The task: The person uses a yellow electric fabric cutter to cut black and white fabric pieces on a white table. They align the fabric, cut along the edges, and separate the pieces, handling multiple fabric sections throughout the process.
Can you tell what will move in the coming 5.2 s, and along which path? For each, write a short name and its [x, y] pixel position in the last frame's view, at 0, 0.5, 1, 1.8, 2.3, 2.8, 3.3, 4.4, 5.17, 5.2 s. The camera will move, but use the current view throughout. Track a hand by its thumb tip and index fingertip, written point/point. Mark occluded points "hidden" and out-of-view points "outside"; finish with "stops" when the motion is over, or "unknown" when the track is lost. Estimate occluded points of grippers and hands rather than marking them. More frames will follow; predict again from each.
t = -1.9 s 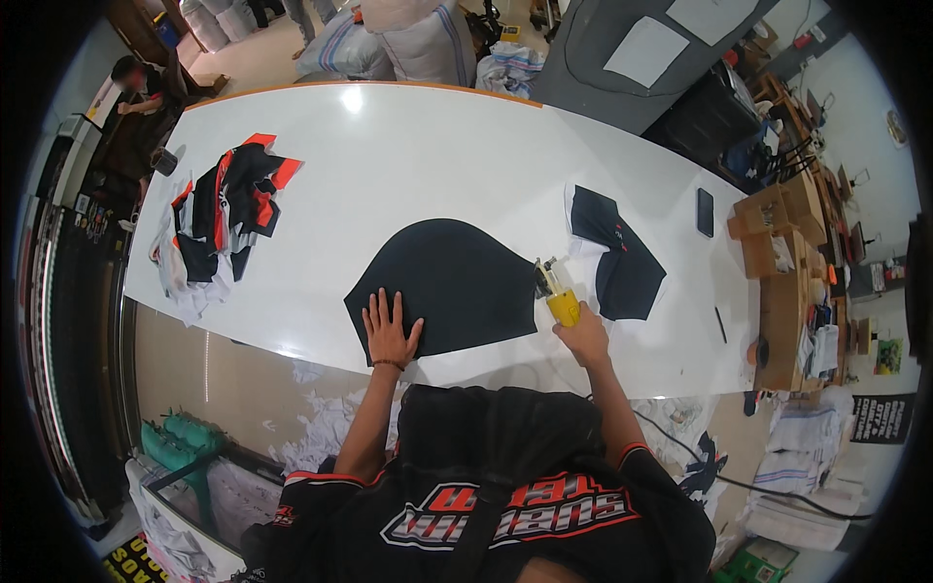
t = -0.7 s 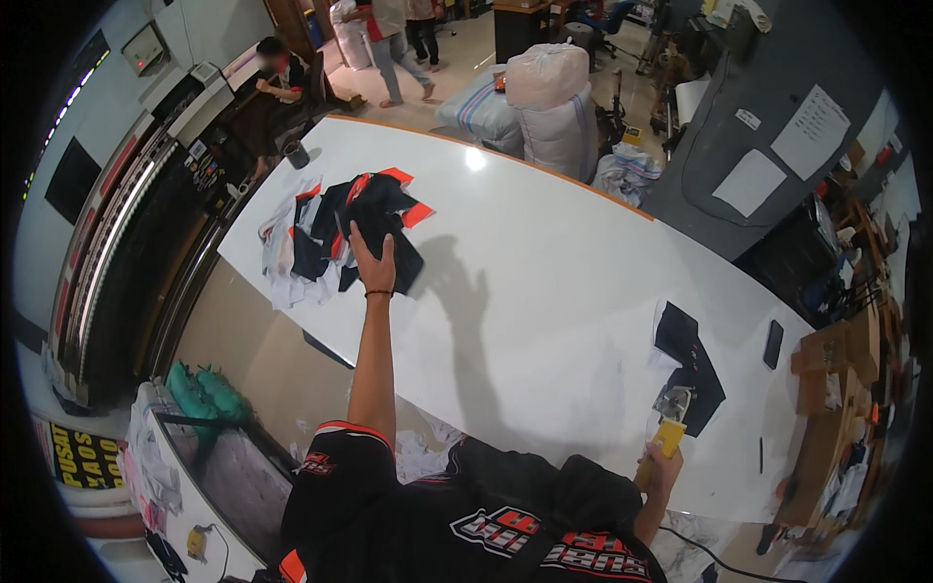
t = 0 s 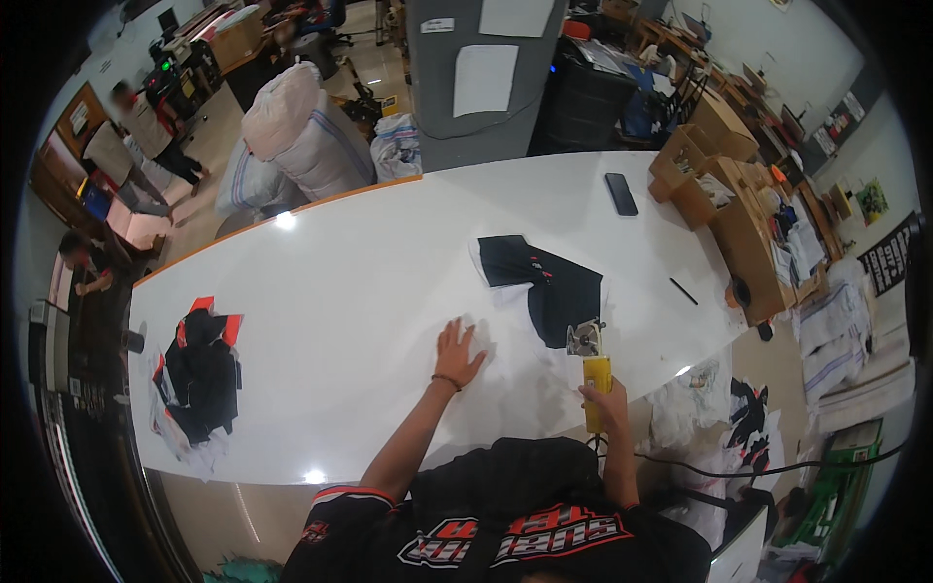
yellow electric fabric cutter: [595, 375] [620, 369] [605, 358] [588, 394] [584, 374] [582, 359] [580, 338] [565, 374] [547, 343] [546, 344]
black sleeve piece with white lettering: [545, 289] [543, 298] [368, 341] [474, 326] [474, 325] [473, 325] [472, 325] [432, 350] stops
left hand: [483, 354]/[471, 326] [510, 382]/[512, 356] [428, 318]/[405, 301] [429, 404]/[407, 381] unknown
right hand: [584, 387]/[591, 381] [608, 382]/[615, 379] [600, 372]/[605, 368] [589, 419]/[607, 404] [585, 400]/[604, 383] [582, 386]/[600, 370] [580, 364]/[597, 351] [569, 400]/[585, 377] [554, 368]/[567, 349] [553, 367]/[566, 348]

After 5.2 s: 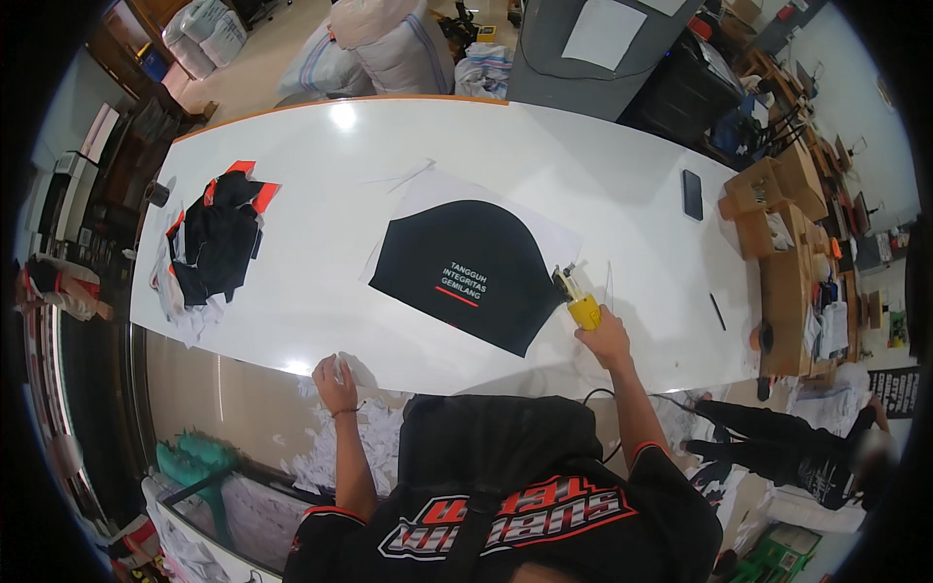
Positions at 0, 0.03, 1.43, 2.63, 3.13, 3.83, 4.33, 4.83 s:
yellow electric fabric cutter: [580, 305] [579, 305] [541, 207] [478, 185] [447, 191] [469, 177] [632, 324] [628, 441]
black sleeve piece with white lettering: [468, 271] [468, 271] [468, 271] [468, 271] [468, 271] [468, 271] [484, 286] [532, 277]
left hand: [343, 363]/[334, 356] [341, 367]/[332, 361] [365, 444]/[363, 448] [385, 457]/[385, 462] [390, 460]/[390, 464] [360, 413]/[354, 410] [474, 284]/[464, 269] [571, 292]/[575, 258]
right hand: [579, 331]/[597, 318] [578, 330]/[596, 317] [557, 228]/[558, 202] [503, 195]/[490, 173] [472, 200]/[457, 176] [471, 192]/[474, 189] [625, 336]/[624, 335] [614, 448]/[618, 445]

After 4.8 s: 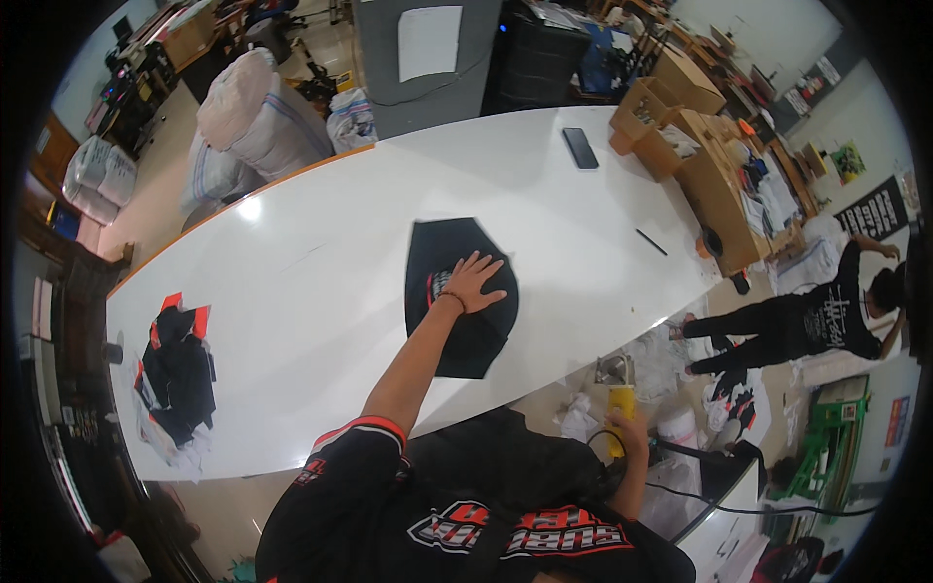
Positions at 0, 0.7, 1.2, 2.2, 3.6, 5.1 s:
yellow electric fabric cutter: [621, 402] [545, 344] [525, 319] [491, 277] [572, 287] [574, 249]
black sleeve piece with white lettering: [459, 297] [405, 337] [407, 338] [407, 336] [406, 332] [211, 346]
left hand: [501, 295]/[493, 262] [333, 385]/[305, 369] [356, 384]/[322, 379] [357, 383]/[325, 379] [399, 365]/[364, 350] [234, 368]/[206, 372]
right hand: [610, 415]/[613, 410] [549, 372]/[566, 351] [534, 346]/[550, 325] [504, 301]/[518, 282] [567, 292]/[569, 297] [331, 294]/[322, 269]

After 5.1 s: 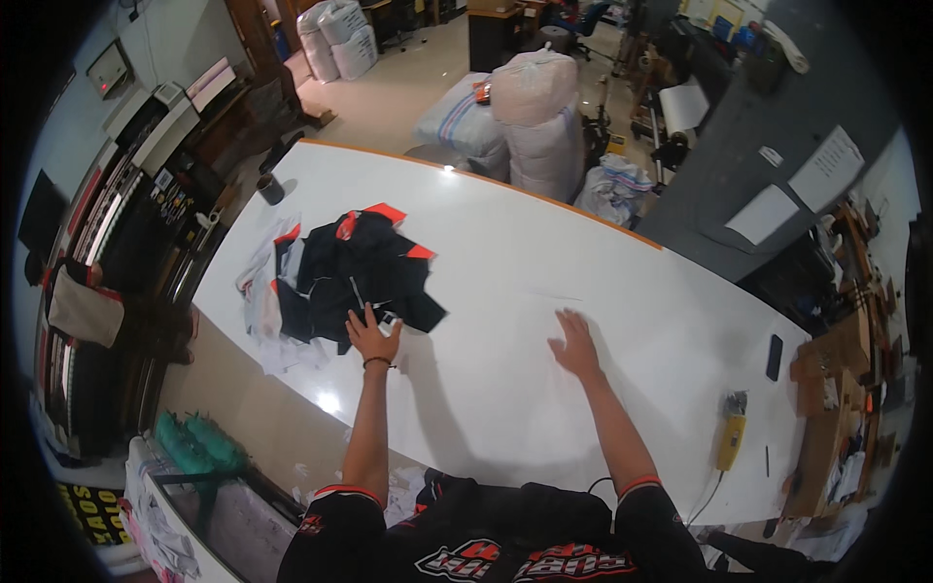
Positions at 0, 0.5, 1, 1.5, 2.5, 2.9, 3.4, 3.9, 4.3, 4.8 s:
black sleeve piece with white lettering: [391, 286] [414, 275] [425, 257] hidden hidden hidden hidden hidden hidden hidden
pile of black and orange cut pieces: [354, 270] [372, 257] [379, 240] stops
large printed jersey fabric sheet: [277, 303] [277, 303] [286, 301] [297, 334] [655, 573] [595, 405] [579, 418] [604, 417] [665, 460] [748, 490]
left hand: [399, 323]/[364, 302] [419, 278]/[391, 258] [274, 316]/[263, 317] [408, 365]/[404, 331] [167, 195]/[197, 88] [363, 77]/[351, 75] [575, 495]/[576, 476] [551, 475]/[562, 456] [651, 492]/[675, 473] [389, 283]/[444, 211]
right hand: [550, 342]/[558, 315] [593, 410]/[615, 389] [626, 483]/[626, 488] [431, 365]/[434, 334] [649, 554]/[648, 531] [685, 390]/[699, 371] [603, 475]/[608, 460] [665, 445]/[667, 439] [647, 467]/[663, 451] [793, 405]/[806, 403]

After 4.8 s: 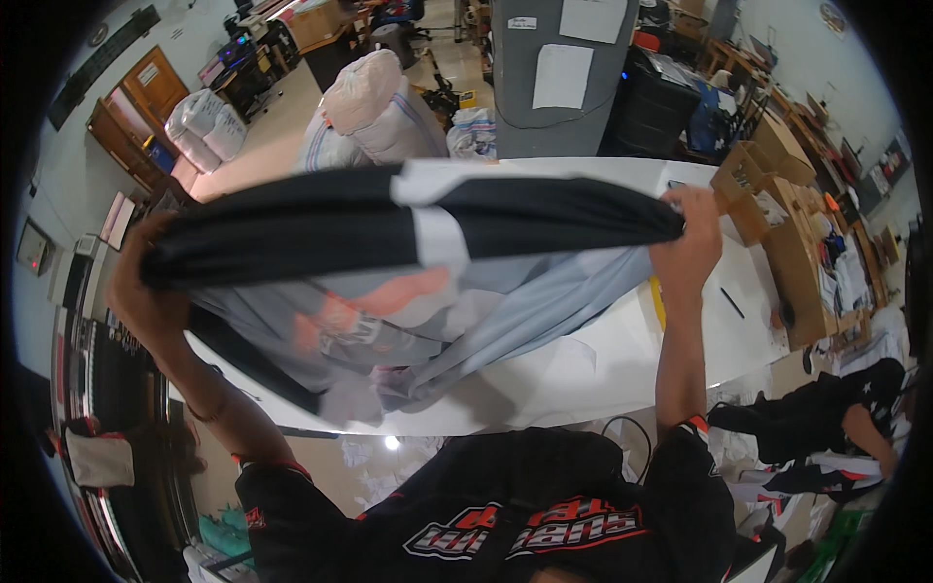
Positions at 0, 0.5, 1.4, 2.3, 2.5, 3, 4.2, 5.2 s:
yellow electric fabric cutter: [656, 299] [656, 299] [656, 299] [656, 299] [656, 299] [656, 299] [656, 299] [635, 383]
large printed jersey fabric sheet: [415, 284] [403, 233] [438, 266] [444, 296] [451, 298] [442, 283] [450, 293] [441, 304]
left hand: [169, 252]/[166, 214] [166, 127]/[175, 130] [217, 390]/[214, 394] [439, 258]/[421, 240] [432, 245]/[407, 230] [440, 206]/[431, 198] [430, 420]/[395, 370] [461, 422]/[421, 383]
right hand: [655, 214]/[666, 202] [650, 184]/[661, 170] [622, 320]/[619, 305] [584, 398]/[576, 381] [586, 417]/[577, 401] [578, 385]/[587, 366] [640, 345]/[656, 331] [630, 391]/[647, 384]

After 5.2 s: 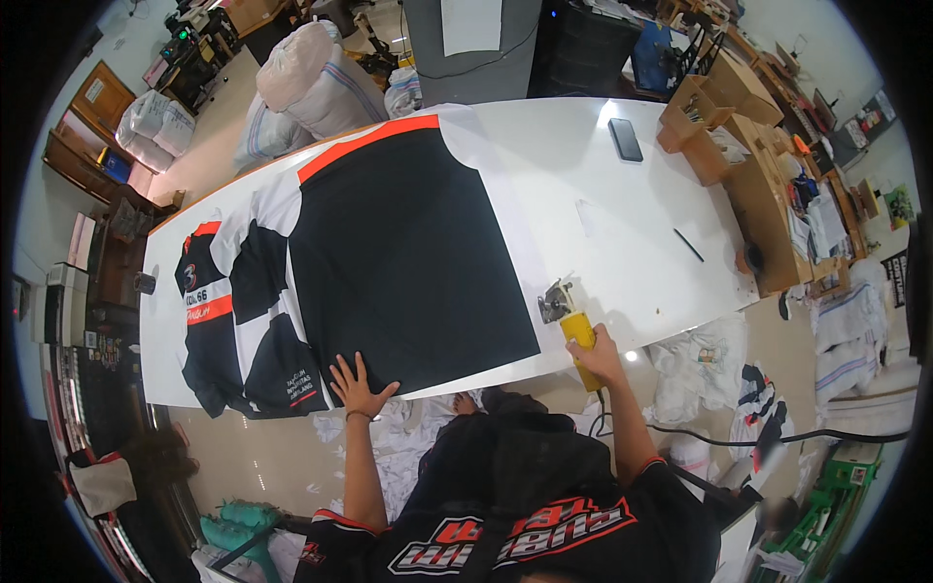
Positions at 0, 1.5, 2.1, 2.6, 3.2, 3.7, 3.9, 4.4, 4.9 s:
yellow electric fabric cutter: [574, 334] [558, 389] [550, 342] [533, 284] [520, 230] [504, 193] [499, 181] [518, 215] [547, 290]
large printed jersey fabric sheet: [364, 270] [363, 290] [362, 280] [355, 273] [351, 273] [348, 270] [348, 270] [355, 271] [361, 289]
left hand: [399, 388]/[355, 353] [412, 374]/[386, 349] [412, 369]/[387, 346] [412, 372]/[387, 349] [413, 375]/[386, 352] [413, 377]/[386, 355] [414, 370]/[386, 349] [453, 370]/[410, 330] [457, 381]/[447, 353]
right hand: [570, 343]/[591, 334] [556, 410]/[579, 392] [550, 365]/[573, 347] [534, 308]/[557, 288] [518, 251]/[539, 232] [504, 213]/[523, 195] [499, 199]/[517, 182] [514, 233]/[535, 221] [552, 317]/[569, 294]

